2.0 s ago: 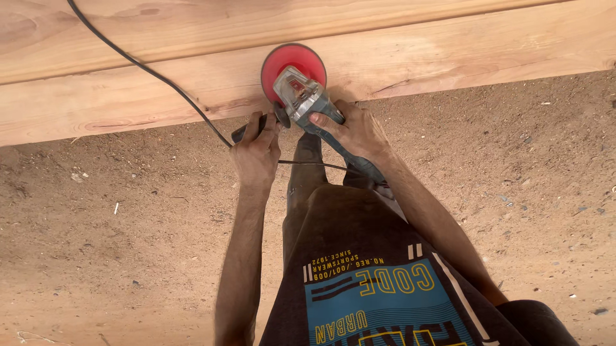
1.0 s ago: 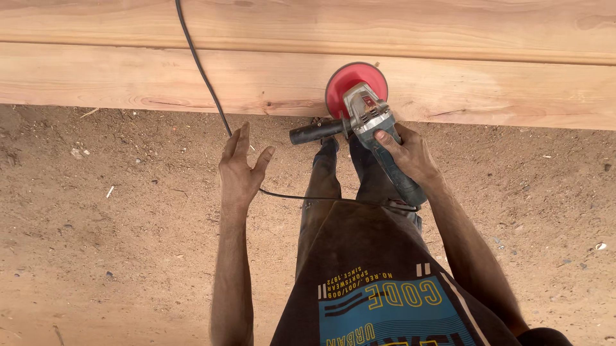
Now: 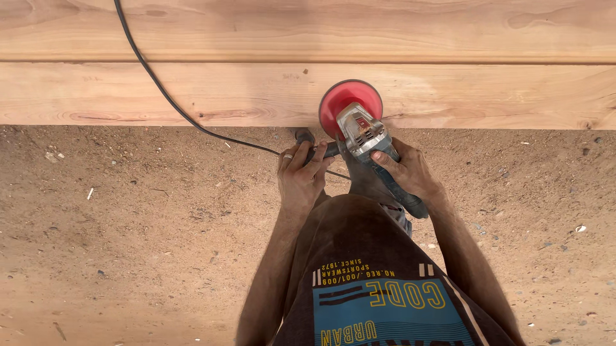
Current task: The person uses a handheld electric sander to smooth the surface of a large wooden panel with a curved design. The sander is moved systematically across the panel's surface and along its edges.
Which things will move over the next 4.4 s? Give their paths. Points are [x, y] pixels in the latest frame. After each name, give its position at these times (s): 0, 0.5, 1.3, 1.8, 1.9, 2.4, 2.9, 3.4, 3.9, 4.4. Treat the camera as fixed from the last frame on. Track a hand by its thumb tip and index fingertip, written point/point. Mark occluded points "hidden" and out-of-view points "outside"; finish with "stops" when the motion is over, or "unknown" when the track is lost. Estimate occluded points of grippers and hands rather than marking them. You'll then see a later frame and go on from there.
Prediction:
electric sander with red disc: [368, 140] [472, 147] [455, 119] [369, 122] [393, 121] [553, 122] outside outside outside [565, 145]
left hand: [332, 161]/[325, 142] [435, 156]/[439, 135] [417, 109]/[436, 91] [336, 136]/[336, 115] [356, 139]/[358, 121] [512, 140]/[522, 119] outside outside outside [533, 136]/[555, 119]
right hand: [375, 155]/[380, 147] [478, 160]/[461, 156] [472, 133]/[432, 140] [376, 134]/[376, 127] [403, 137]/[397, 116] [574, 139]/[541, 124] outside outside outside/[593, 158] [581, 159]/[528, 161]

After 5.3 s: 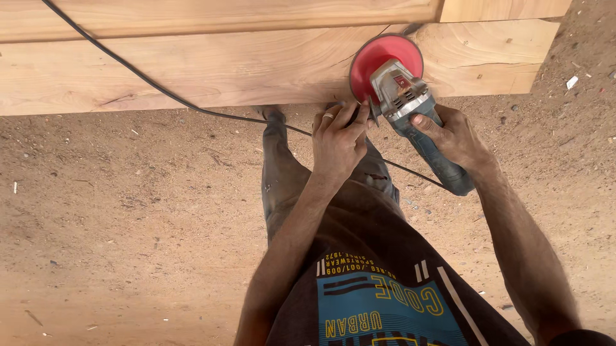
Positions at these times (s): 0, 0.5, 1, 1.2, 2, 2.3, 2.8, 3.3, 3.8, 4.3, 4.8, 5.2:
electric sander with red disc: [407, 106] [488, 107] [408, 89] [366, 91] [514, 147] [587, 148] [318, 109] [201, 106] [257, 92] [349, 87] [430, 87] [444, 101]
black power cord: [202, 111] [202, 111] [202, 111] [202, 111] [189, 74] [227, 93] [69, 140] [253, 95] stops
left hand: [366, 126]/[366, 106] [443, 115]/[469, 79] [358, 91]/[380, 61] [316, 90]/[334, 67] [381, 191]/[384, 187] [279, 174]/[263, 182] [107, 154]/[93, 155] [150, 135]/[131, 112] [214, 124]/[193, 107] [302, 116]/[284, 99] [381, 111]/[363, 93] [397, 110]/[389, 85]
right hand: [415, 120]/[418, 125] [516, 118]/[462, 120] [426, 102]/[386, 116] [379, 107]/[355, 122] [463, 185]/[463, 163] [532, 173]/[527, 148] [297, 152]/[307, 131] [208, 135]/[227, 112] [269, 107]/[290, 101] [357, 103]/[369, 97] [437, 101]/[441, 104] [456, 118]/[435, 122]

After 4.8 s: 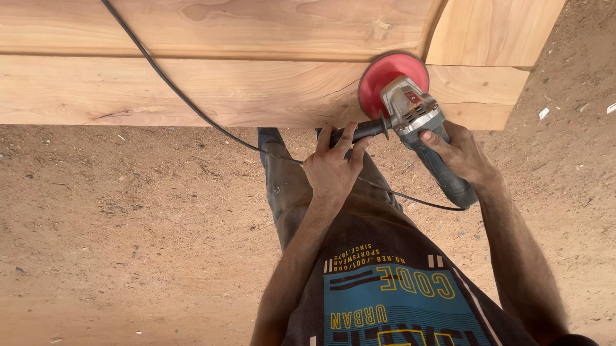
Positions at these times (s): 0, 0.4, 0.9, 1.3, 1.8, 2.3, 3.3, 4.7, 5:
electric sander with red disc: [416, 120] [428, 134] [343, 125] [415, 125] [393, 144] [417, 126] [451, 137] [429, 126] [484, 130]
left hand: [370, 140]/[354, 123] [385, 140]/[378, 117] [313, 143]/[290, 127] [380, 133]/[359, 112] [364, 150]/[344, 131] [383, 140]/[364, 122] [418, 133]/[413, 106] [397, 133]/[393, 113] [450, 125]/[454, 101]
right hand: [422, 134]/[426, 135] [439, 152]/[419, 152] [351, 139]/[356, 134] [425, 137]/[412, 141] [402, 157]/[392, 150] [427, 146]/[412, 145] [463, 150]/[432, 150] [438, 138]/[421, 136] [498, 146]/[463, 145]

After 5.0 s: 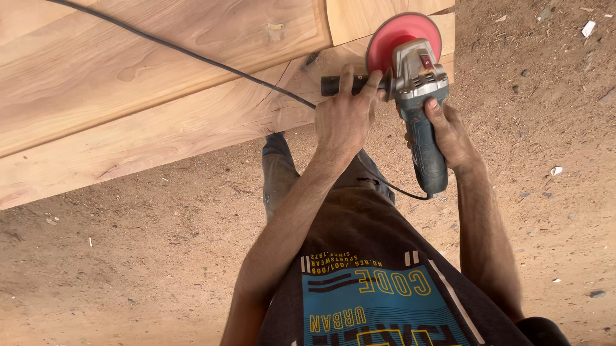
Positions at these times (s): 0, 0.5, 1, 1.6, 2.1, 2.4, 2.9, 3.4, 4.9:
electric sander with red disc: [420, 91] [422, 95] [384, 117] [384, 116] [323, 153] [338, 132] [422, 100] [349, 127] [258, 130]
left hand: [380, 98]/[376, 72] [390, 86]/[392, 60] [353, 111]/[356, 88] [353, 109]/[356, 83] [291, 161]/[277, 142] [306, 140]/[305, 117] [391, 81]/[418, 61] [329, 103]/[351, 90] [223, 97]/[243, 75]
right hand: [433, 105]/[416, 111] [435, 112]/[399, 113] [390, 135]/[363, 143] [389, 129]/[366, 136] [320, 185]/[331, 163] [337, 153]/[341, 139] [416, 123]/[388, 124] [319, 143]/[326, 141] [220, 143]/[248, 137]

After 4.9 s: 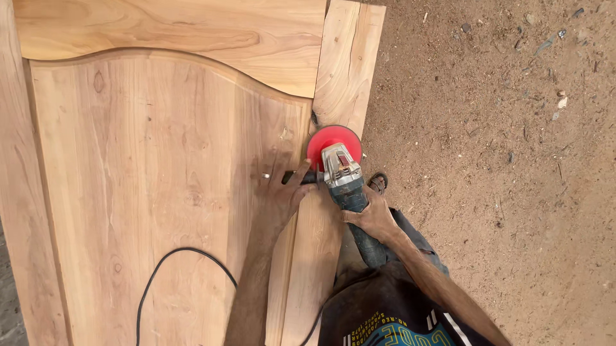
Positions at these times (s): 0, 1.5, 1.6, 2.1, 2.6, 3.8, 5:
electric sander with red disc: [344, 181] [356, 85] [358, 94] [355, 152] [375, 51] [368, 91] [350, 40]
left hand: [308, 191]/[299, 167] [323, 87]/[326, 65] [324, 101]/[327, 78] [326, 154]/[330, 137] [345, 40]/[350, 23] [337, 87]/[343, 69] [321, 28]/[323, 12]
right hand: [340, 215]/[347, 193] [366, 86]/[359, 103] [366, 98]/[356, 118] [362, 158]/[354, 171] [384, 47]/[363, 74] [376, 95]/[358, 113] [359, 42]/[342, 73]

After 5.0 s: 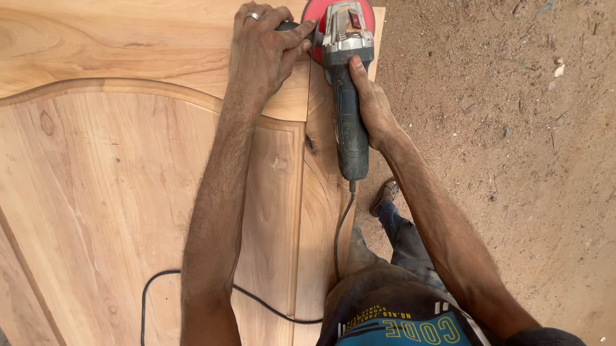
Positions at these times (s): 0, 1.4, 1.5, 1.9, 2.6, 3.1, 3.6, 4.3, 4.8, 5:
electric sander with red disc: [346, 56] [357, 121] [319, 97] [342, 54] [342, 154] [338, 201] [344, 242] [342, 285] [362, 232] [374, 163]
left hand: [311, 45]/[311, 24] [321, 132]/[319, 115] [283, 108]/[278, 92] [301, 44]/[301, 23] [309, 166]/[309, 146] [309, 218]/[307, 203] [318, 257]/[314, 244] [323, 305]/[316, 294] [337, 253]/[332, 241] [340, 173]/[337, 156]
right hand: [359, 61]/[338, 89] [365, 130]/[359, 146] [330, 109]/[324, 121] [350, 52]/[331, 81] [352, 168]/[347, 181] [348, 214]/[348, 215] [354, 254]/[352, 239] [351, 297]/[355, 274] [374, 242]/[374, 233] [386, 172]/[374, 180]

